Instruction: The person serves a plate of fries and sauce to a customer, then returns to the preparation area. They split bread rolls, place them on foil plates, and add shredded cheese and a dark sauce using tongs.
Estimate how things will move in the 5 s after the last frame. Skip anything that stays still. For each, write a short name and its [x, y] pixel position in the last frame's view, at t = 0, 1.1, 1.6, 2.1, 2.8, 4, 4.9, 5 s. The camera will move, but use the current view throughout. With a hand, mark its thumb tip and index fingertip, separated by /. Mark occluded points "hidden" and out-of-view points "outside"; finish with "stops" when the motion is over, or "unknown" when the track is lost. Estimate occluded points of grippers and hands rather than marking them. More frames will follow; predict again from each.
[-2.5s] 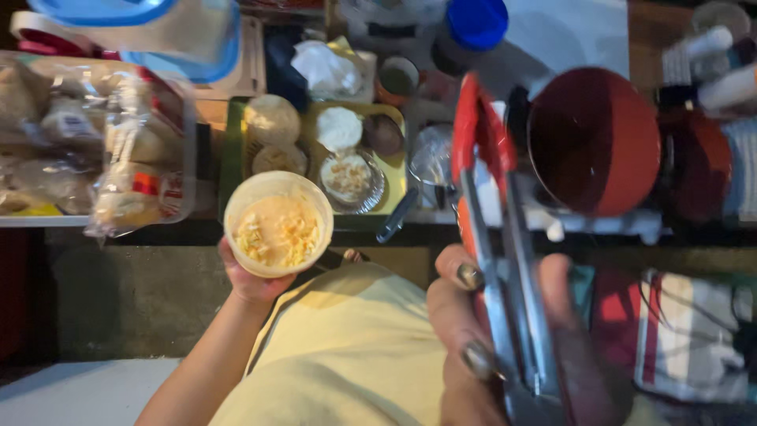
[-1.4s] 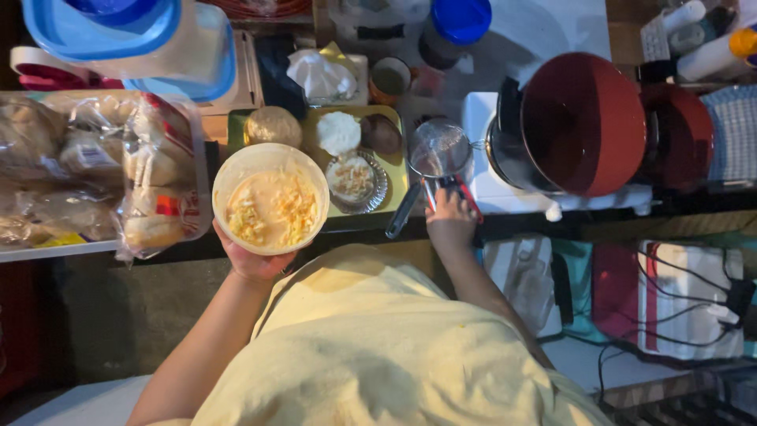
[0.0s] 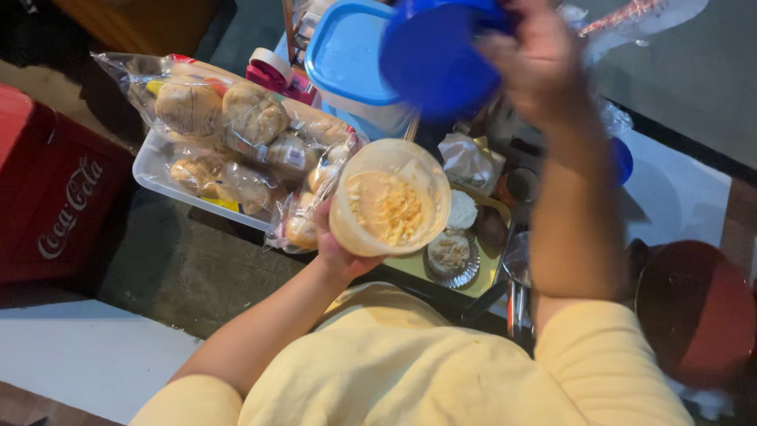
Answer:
plastic jar of creamy shredded cheese: [388, 201] [458, 243] [503, 221] [551, 237] [631, 200] [618, 216] [632, 218] [632, 218]
round blue jar lid: [444, 57] [500, 235] [560, 215] [638, 241] [699, 178] [644, 210] [658, 211] [658, 211]
left hand: [327, 198]/[383, 185] [433, 204]/[500, 216] [467, 210]/[498, 171] [526, 205]/[582, 195] [560, 198]/[582, 143] [346, 290]/[349, 263] [404, 238]/[435, 202] [430, 224]/[465, 244]
right hand: [486, 41]/[477, 5] [468, 232]/[492, 171] [525, 216]/[570, 149] [582, 293]/[627, 181] [640, 221]/[699, 127] [623, 212]/[656, 186] [391, 278]/[387, 233] [420, 270]/[427, 219]

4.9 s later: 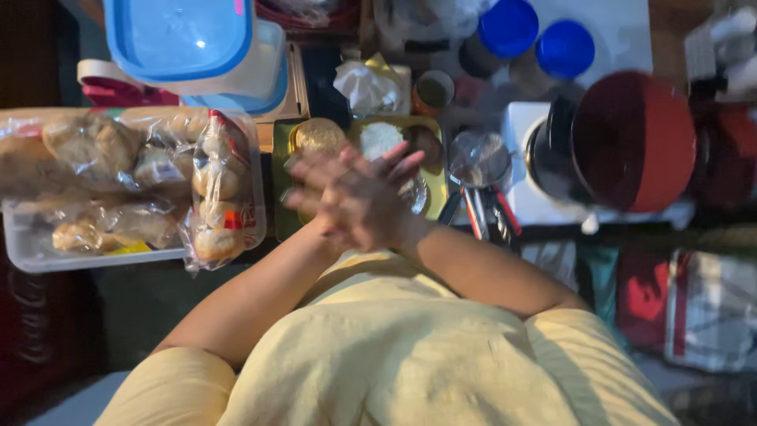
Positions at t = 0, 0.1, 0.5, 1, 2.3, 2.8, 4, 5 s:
plastic jar of dark sauce: [488, 47] [488, 47] [488, 47] [490, 53] [405, 134] [389, 178] [354, 200] [371, 214]
round blue jar lid: [507, 27] [507, 27] [507, 27] [508, 28] [424, 115] [438, 226] [366, 225] [389, 224]
left hand: [313, 193]/[329, 142] [347, 165]/[395, 169] [317, 194]/[301, 129] [224, 273]/[181, 217] [351, 145]/[416, 106] [335, 175]/[394, 139] [300, 196]/[358, 159] [321, 206]/[376, 180]
right hand: [320, 238]/[294, 197] [346, 217]/[331, 163] [473, 61]/[522, 10] [479, 50]/outside [407, 170]/[384, 52] [458, 266]/[413, 255] [417, 254]/[297, 208] [439, 251]/[341, 179]

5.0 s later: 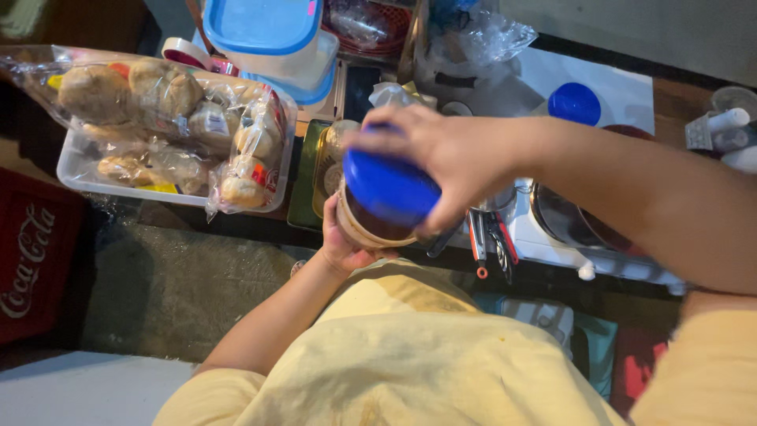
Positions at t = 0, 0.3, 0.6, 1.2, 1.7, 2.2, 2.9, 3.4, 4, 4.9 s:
red-tipped metal tongs: [478, 234] [478, 234] [478, 234] [478, 234] [478, 234] [478, 234] [477, 236] [491, 234] [534, 242] [479, 193]
plastic jar of dark sauce: [376, 211] [354, 197] [307, 195] [205, 190] [193, 195] [218, 188] [269, 188] [285, 188] [274, 194] [276, 217]
round blue jar lid: [392, 180] [479, 52] [446, 109] [479, 129] [466, 127] [458, 123] stops
left hand: [332, 191]/[387, 180] [301, 196]/[354, 180] [256, 195]/[314, 172] [187, 195]/[249, 166] [180, 191]/[243, 163] [213, 183]/[277, 165] [263, 186]/[323, 177] [268, 192]/[326, 183] [256, 205]/[308, 187] [247, 221]/[298, 194]
right hand: [432, 225]/[358, 137] [527, 43]/[468, 27] [478, 96]/[455, 92] [512, 124]/[505, 121] [500, 117]/[490, 119] [432, 237]/[439, 213] [464, 262]/[485, 246] [496, 261]/[511, 242] [490, 272]/[490, 263] [486, 220]/[487, 185]

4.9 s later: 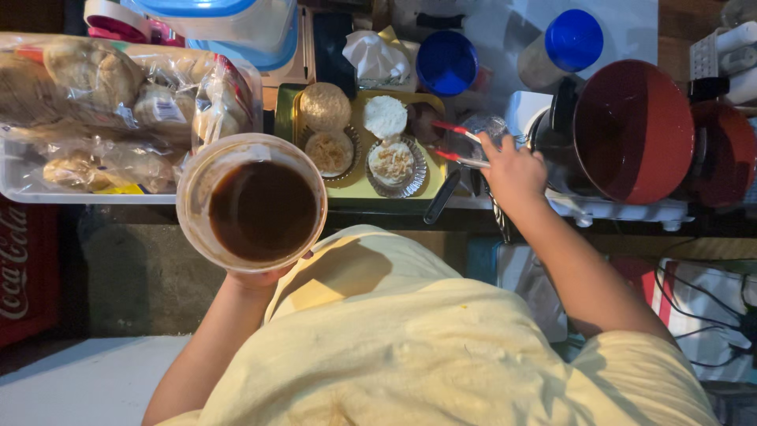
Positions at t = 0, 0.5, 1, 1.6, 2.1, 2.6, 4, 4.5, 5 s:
red-tipped metal tongs: [475, 148] [496, 138] [479, 167] [399, 173] [429, 159] [439, 163] [477, 151] [452, 175] [444, 179]
plastic jar of dark sauce: [252, 204] [269, 199] [318, 170] [342, 177] [329, 171] [330, 176] [337, 177] [321, 188] [316, 192]
round brown patty: [426, 122] [436, 110] [351, 157] [337, 164] [325, 169] [341, 160] [384, 125] [401, 157] [391, 159]
left hand: [220, 214]/[273, 173] [217, 215]/[271, 167] [253, 178]/[308, 148] [282, 179]/[325, 164] [268, 186]/[321, 155] [270, 194]/[319, 156] [289, 192]/[326, 167] [273, 208]/[312, 180] [266, 214]/[306, 184]
right hand: [483, 173]/[483, 134] [514, 165]/[517, 137] [544, 198]/[519, 143] [446, 179]/[418, 152] [493, 169]/[467, 131] [490, 176]/[466, 142] [515, 180]/[506, 143] [484, 193]/[472, 167] [468, 198]/[458, 169]

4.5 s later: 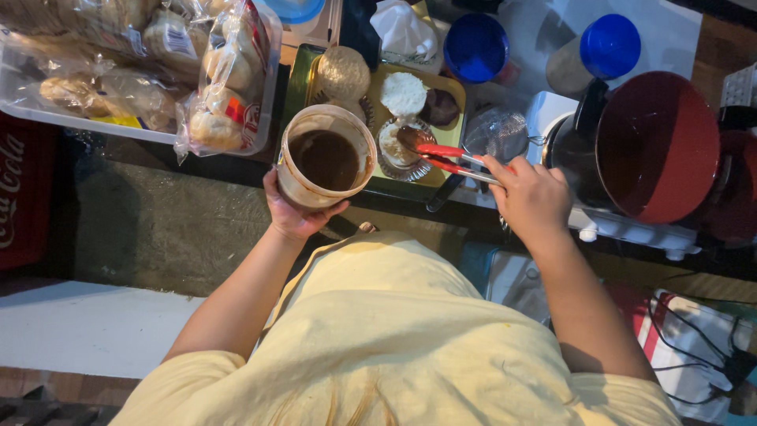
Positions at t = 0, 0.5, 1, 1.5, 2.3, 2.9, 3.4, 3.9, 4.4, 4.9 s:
red-tipped metal tongs: [464, 163] [454, 167] [456, 165] [440, 161] [437, 161] [476, 135] [474, 132] [485, 151] [493, 144] [509, 125]
plastic jar of dark sauce: [325, 157] [319, 160] [315, 161] [311, 161] [303, 156] [302, 156] [302, 159] [306, 157] [311, 156] [332, 146]
round brown patty: [440, 108] [440, 108] [440, 108] [440, 108] [440, 108] [440, 108] [443, 102] [442, 111] [447, 108] [420, 81]
left hand: [271, 169]/[317, 148] [264, 174]/[310, 151] [260, 176]/[307, 152] [255, 177]/[303, 149] [250, 171]/[296, 145] [248, 172]/[297, 143] [247, 174]/[296, 146] [252, 171]/[301, 143] [257, 169]/[304, 142] [276, 155]/[319, 133]
right hand: [493, 189]/[486, 159] [476, 192]/[470, 159] [475, 192]/[475, 154] [460, 191]/[463, 166] [453, 187]/[454, 168] [491, 164]/[500, 128] [488, 160]/[498, 134] [497, 166]/[491, 177] [502, 170]/[505, 150] [527, 173]/[534, 129]

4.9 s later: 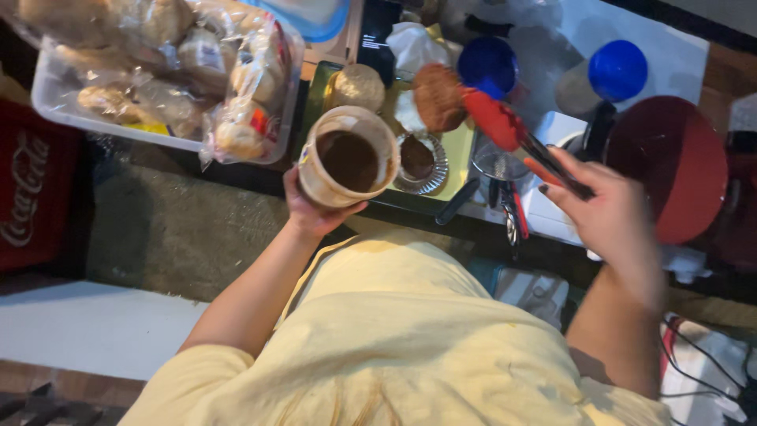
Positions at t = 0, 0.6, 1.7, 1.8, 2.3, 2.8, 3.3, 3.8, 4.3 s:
red-tipped metal tongs: [526, 142] [423, 167] [441, 139] [433, 142] [450, 109] [410, 128] [413, 122] [400, 135] [404, 135]
plastic jar of dark sauce: [348, 159] [367, 165] [341, 159] [339, 161] [325, 175] [316, 187] [306, 192] stops
round brown patty: [439, 97] hidden [348, 152] [345, 155] [357, 115] [347, 137] stops
left hand: [293, 166]/[335, 146] [306, 168]/[363, 148] [289, 176]/[331, 152] [286, 178]/[329, 155] [278, 191]/[316, 168] [270, 206]/[308, 179] [259, 211]/[297, 181] [258, 212]/[299, 183] [260, 205]/[304, 175]
right hand: [544, 190]/[551, 146] [466, 179]/[443, 153] [487, 166]/[469, 126] [481, 169]/[463, 131] [492, 139]/[482, 101] [443, 145]/[435, 121] [440, 137]/[436, 113] [429, 154]/[422, 127] [422, 169]/[423, 143]

